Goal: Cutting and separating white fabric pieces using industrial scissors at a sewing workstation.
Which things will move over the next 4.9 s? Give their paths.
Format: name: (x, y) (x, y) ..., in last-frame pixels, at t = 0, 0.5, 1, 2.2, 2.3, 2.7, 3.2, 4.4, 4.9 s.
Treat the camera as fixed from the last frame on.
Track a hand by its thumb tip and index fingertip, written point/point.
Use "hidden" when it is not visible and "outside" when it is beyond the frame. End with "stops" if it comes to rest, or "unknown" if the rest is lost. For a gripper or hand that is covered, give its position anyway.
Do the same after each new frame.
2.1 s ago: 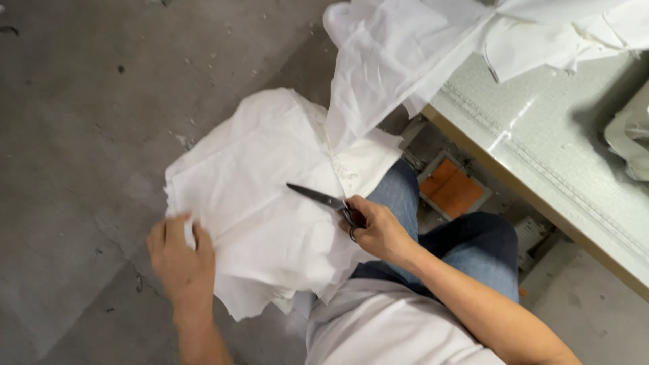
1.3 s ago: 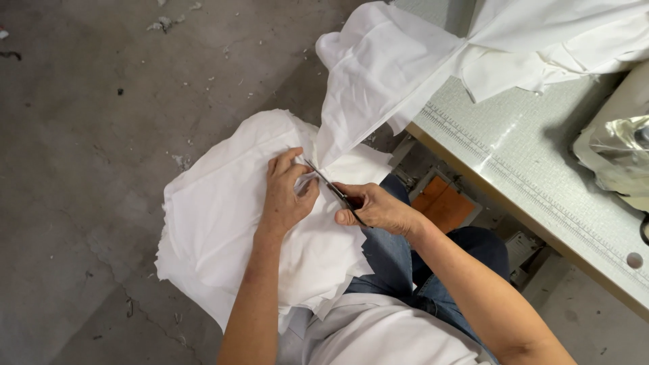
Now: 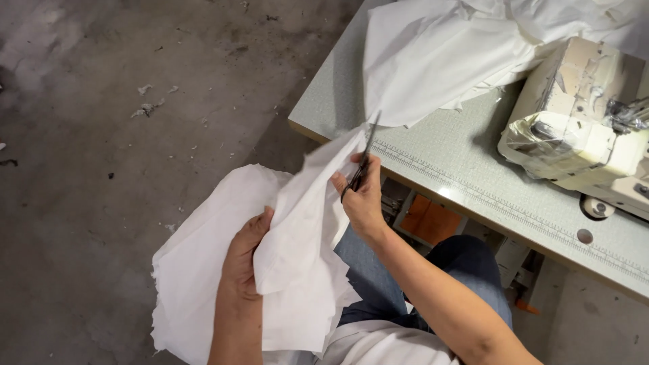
black-handled scissors: (364, 160) (369, 172) (297, 234) (324, 241) (326, 244) (338, 253) (309, 235) (299, 227) (427, 150)
white fabric piece: (302, 238) (319, 214) (237, 260) (243, 259) (243, 259) (229, 258) (223, 262) (240, 254) (224, 269)
white fabric piece: (431, 63) (431, 63) (353, 148) (358, 142) stops
left hand: (273, 210)/(289, 217) (275, 204)/(284, 194) (167, 270)/(162, 270) (182, 289)/(157, 287) (182, 292)/(157, 286) (296, 217)/(287, 204) (282, 224)/(275, 216) (277, 218)/(276, 217) (309, 171)/(269, 152)
right hand: (331, 171)/(353, 160) (342, 199)/(352, 182) (289, 270)/(291, 250) (315, 271)/(317, 252) (317, 274)/(318, 256) (334, 283)/(334, 266) (298, 262)/(302, 230) (291, 262)/(297, 225) (403, 181)/(433, 159)

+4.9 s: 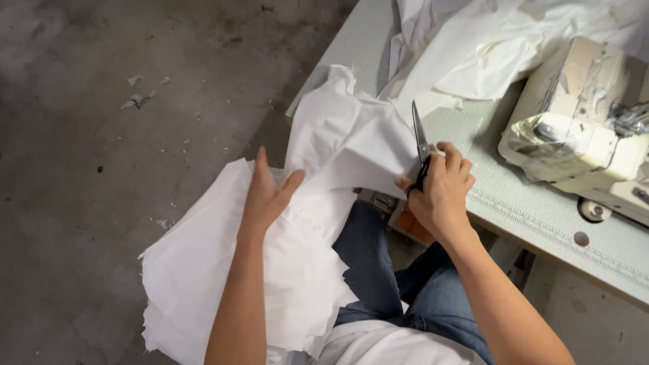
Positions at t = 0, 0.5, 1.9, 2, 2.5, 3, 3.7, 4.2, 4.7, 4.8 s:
black-handled scissors: (423, 152) (428, 160) (320, 249) (321, 248) (319, 254) (320, 255) (337, 260) (339, 263) (344, 244) (341, 242)
white fabric piece: (355, 140) (341, 170) (240, 260) (241, 263) (246, 266) (250, 262) (251, 260) (232, 266) stops
left hand: (303, 173)/(262, 152) (262, 163)/(267, 152) (157, 210)/(138, 188) (144, 229)/(119, 210) (170, 262)/(122, 252) (172, 258)/(143, 249) (191, 247)/(171, 233) (322, 210)/(296, 220) (304, 212)/(302, 214) (304, 213)/(301, 213)
right hand: (398, 183)/(429, 161) (396, 191)/(412, 190) (318, 272)/(324, 272) (319, 271)/(319, 270) (318, 285)/(315, 278) (321, 283)/(314, 272) (337, 289)/(327, 272) (338, 287)/(340, 281) (339, 280)/(344, 241) (336, 273)/(337, 239)

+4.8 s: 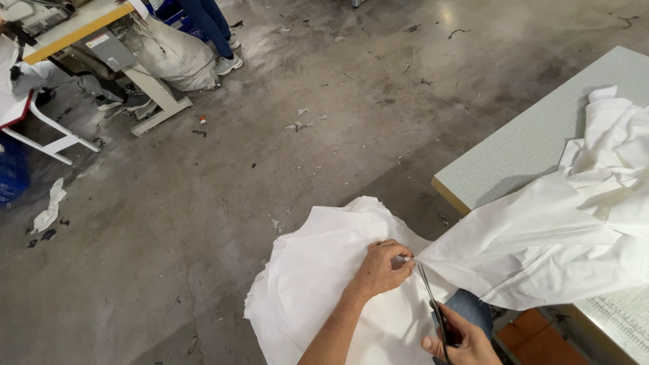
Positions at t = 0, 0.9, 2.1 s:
black-handled scissors: (437, 309) (421, 277) (542, 333)
white fabric piece: (529, 243) (529, 243) (501, 266)
left hand: (414, 264)/(410, 262) (406, 266)/(404, 271) (462, 256)/(466, 252)
right hand: (423, 336)/(432, 305) (406, 301)/(407, 270) (510, 318)/(524, 304)

